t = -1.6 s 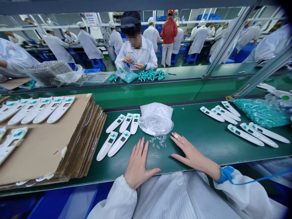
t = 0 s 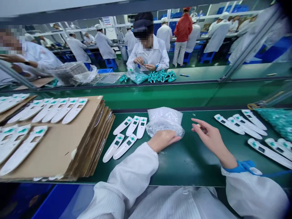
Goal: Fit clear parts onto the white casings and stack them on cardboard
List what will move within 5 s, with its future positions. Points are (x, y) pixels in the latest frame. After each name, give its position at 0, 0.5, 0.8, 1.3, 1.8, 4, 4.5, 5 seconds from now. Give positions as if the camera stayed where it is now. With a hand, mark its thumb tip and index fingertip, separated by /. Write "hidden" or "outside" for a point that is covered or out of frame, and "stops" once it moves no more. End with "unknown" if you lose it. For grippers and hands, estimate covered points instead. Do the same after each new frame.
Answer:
plastic bag of clear parts: (165, 122) (165, 122) (164, 123) (173, 126) (180, 128) (197, 132) stops
blue plastic stool: hidden hidden hidden hidden hidden (195, 187) (190, 218) outside
left hand: (181, 140)/(173, 139) (168, 133)/(169, 132) (166, 151)/(164, 146) (173, 152)/(165, 152) (206, 138)/(194, 138) unknown
right hand: (192, 126)/(189, 122) (177, 130)/(178, 119) (180, 129)/(178, 119) (197, 126)/(190, 118) (208, 127)/(201, 120) unknown

